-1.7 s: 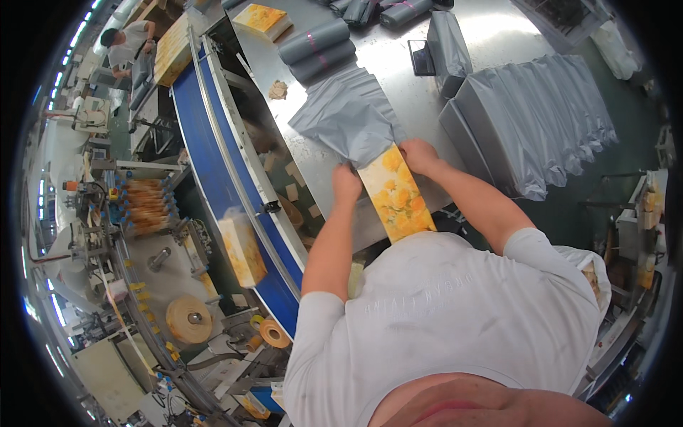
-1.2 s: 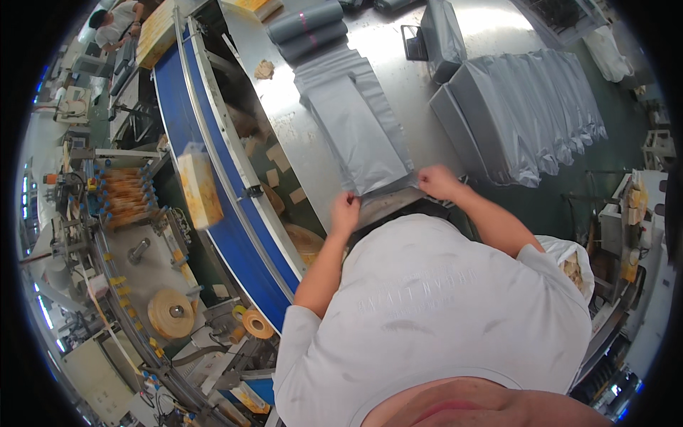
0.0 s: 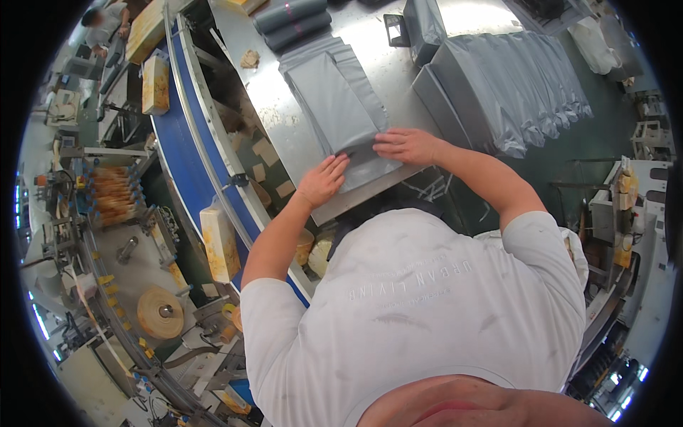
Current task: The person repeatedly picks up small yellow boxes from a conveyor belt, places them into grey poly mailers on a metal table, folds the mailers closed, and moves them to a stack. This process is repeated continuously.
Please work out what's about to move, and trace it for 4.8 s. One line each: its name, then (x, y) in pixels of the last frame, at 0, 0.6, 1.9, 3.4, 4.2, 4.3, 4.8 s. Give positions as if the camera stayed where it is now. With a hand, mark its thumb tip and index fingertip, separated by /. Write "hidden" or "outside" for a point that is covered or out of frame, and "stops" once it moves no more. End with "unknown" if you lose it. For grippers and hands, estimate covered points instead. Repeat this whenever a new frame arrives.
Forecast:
grey poly mailer: (334, 110) (331, 100) (567, 77) hidden hidden hidden hidden
yellow floral box: hidden hidden hidden (213, 246) (363, 174) (371, 180) (377, 185)
left hand: (336, 183)/(342, 175) (312, 138)/(308, 142) (355, 167)/(350, 140) (219, 247)/(205, 255) (334, 139)/(306, 129) (341, 142)/(317, 120) (356, 157)/(337, 149)
right hand: (400, 153)/(384, 153) (367, 111)/(375, 107) (583, 95)/(579, 86) (375, 139)/(367, 121) (380, 149)/(372, 132) (383, 142)/(370, 129) (388, 150)/(374, 138)

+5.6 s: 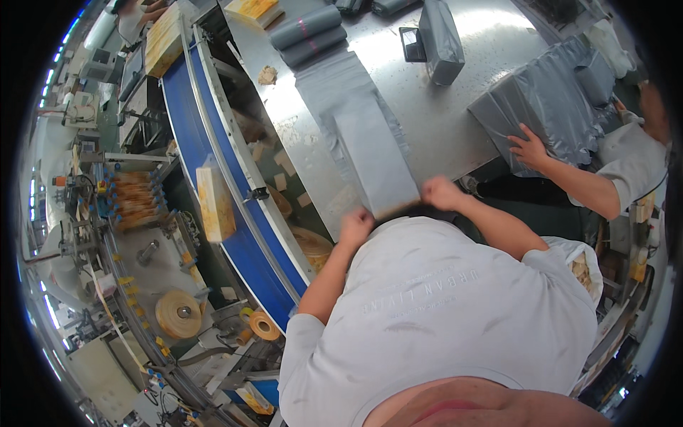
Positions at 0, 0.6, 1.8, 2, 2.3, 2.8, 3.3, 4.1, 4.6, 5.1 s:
grey poly mailer: (376, 153) (352, 117) (358, 122) (356, 122) (350, 113) (342, 108) (426, 119) (524, 99) stops
yellow floral box: hidden hidden hidden hidden hidden hidden hidden hidden (316, 382) (299, 350)
left hand: (371, 217)/(368, 218) (363, 194)/(363, 192) (365, 201)/(361, 194) (355, 192)/(357, 181) (352, 181)/(356, 175) (324, 148)/(323, 151) (374, 148)/(356, 129) (322, 193)/(303, 181) (270, 291)/(256, 290) (322, 336)/(300, 328)
right hand: (423, 198)/(426, 198) (365, 190)/(363, 185) (489, 232)/(487, 224) (484, 206)/(479, 196) (411, 149)/(400, 150) (378, 121)/(384, 120) (465, 140)/(456, 125) (446, 139)/(442, 125) (395, 147)/(382, 134) (399, 150)/(388, 135)

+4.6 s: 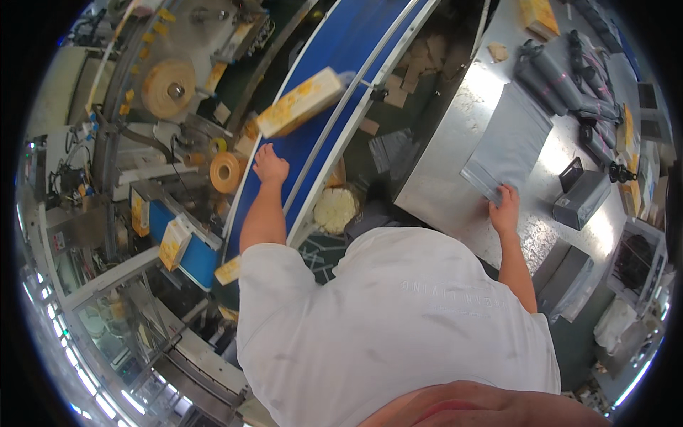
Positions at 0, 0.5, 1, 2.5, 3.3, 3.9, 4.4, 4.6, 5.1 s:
yellow floral box: (228, 271) (243, 230) (278, 175) (524, 254) hidden hidden hidden hidden hidden
grey poly mailer: (509, 144) (509, 144) (509, 144) (515, 150) (490, 190) (504, 171) (511, 176) (505, 174) (513, 176)
left hand: (280, 160)/(269, 145) (266, 234)/(258, 209) (256, 165)/(245, 142) (475, 204)/(478, 176) (433, 214)/(427, 212) (440, 203)/(441, 203) (455, 216)/(455, 213) (448, 214)/(447, 211) (457, 213)/(463, 213)
right hand: (493, 203)/(499, 187) (493, 208)/(500, 192) (487, 209)/(495, 191) (512, 209)/(521, 196) (477, 247)/(474, 247) (446, 219)/(449, 219) (463, 225)/(469, 221) (455, 236)/(458, 235) (505, 250)/(506, 236)

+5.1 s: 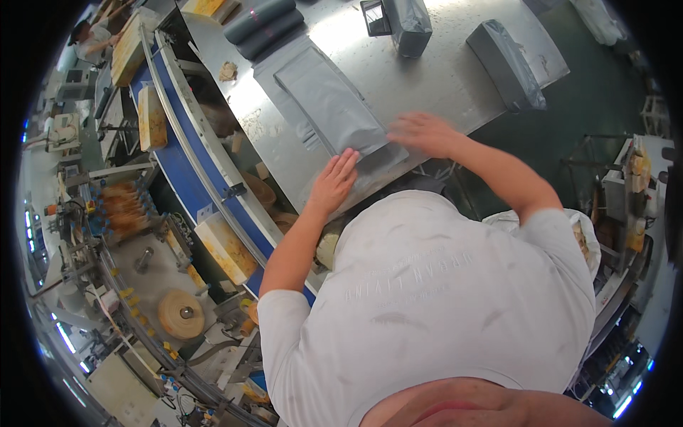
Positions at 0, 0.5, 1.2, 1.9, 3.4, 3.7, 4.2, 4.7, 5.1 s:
grey poly mailer: (332, 107) (326, 99) (391, 118) (498, 68) stops
yellow floral box: hidden hidden hidden hidden (298, 175) (367, 157) (374, 161) (367, 156) (365, 159)
grey poly mailer: hidden hidden (305, 89) (305, 89) (305, 89) (302, 85) (300, 78) (306, 76) (296, 100)
left hand: (348, 180)/(352, 173) (329, 158)/(324, 161) (369, 167)/(361, 143) (327, 164)/(309, 148) (284, 182)/(266, 162) (346, 160)/(315, 145) (344, 124)/(334, 104) (313, 115)/(306, 115) (313, 143)/(310, 141)
right hand: (414, 139)/(397, 134) (382, 121)/(383, 125) (439, 133)/(440, 111) (420, 109)/(416, 88) (353, 138)/(339, 118) (358, 114)/(336, 111) (372, 127)/(348, 111) (363, 131)/(341, 113) (360, 128)/(345, 114)

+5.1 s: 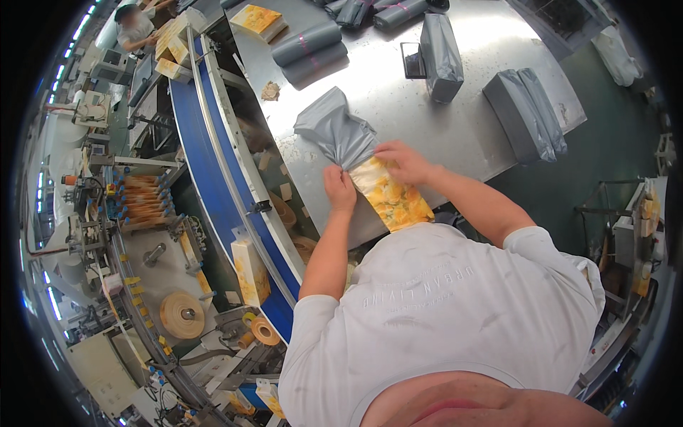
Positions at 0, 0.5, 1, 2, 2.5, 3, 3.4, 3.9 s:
grey poly mailer: (336, 129) (352, 138) (346, 140) (346, 150) (343, 142) (349, 127) (411, 149) (514, 130)
left hand: (345, 173)/(342, 170) (362, 207)/(359, 207) (355, 198)/(353, 205) (351, 222)/(349, 211) (346, 204)/(344, 201) (336, 163)/(329, 159) (389, 207)/(388, 185) (370, 183)/(355, 158)
right hand: (391, 165)/(378, 150) (408, 181)/(411, 178) (406, 187)/(412, 184) (503, 242)/(501, 238) (399, 179)/(394, 176) (375, 140)/(383, 135) (438, 175)/(438, 152) (497, 163)/(503, 146)

